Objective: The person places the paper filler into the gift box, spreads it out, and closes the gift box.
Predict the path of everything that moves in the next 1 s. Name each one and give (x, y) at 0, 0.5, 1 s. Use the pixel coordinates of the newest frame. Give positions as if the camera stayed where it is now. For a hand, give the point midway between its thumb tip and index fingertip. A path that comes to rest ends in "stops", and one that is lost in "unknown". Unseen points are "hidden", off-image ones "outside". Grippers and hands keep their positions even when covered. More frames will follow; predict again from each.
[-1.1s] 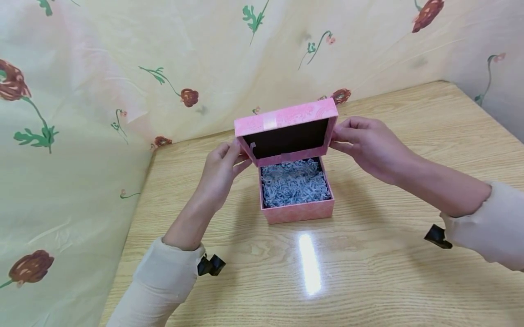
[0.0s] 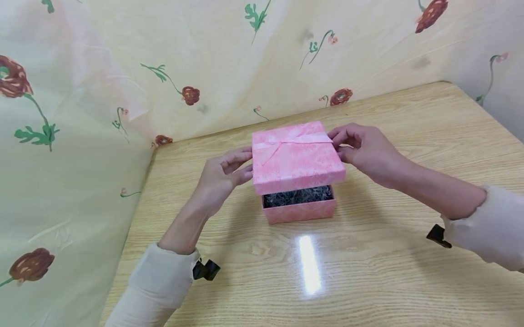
pink gift box lid with ribbon: (296, 157) (295, 168) (295, 176)
left hand: (263, 165) (265, 182) (267, 187)
right hand: (340, 152) (344, 165) (342, 174)

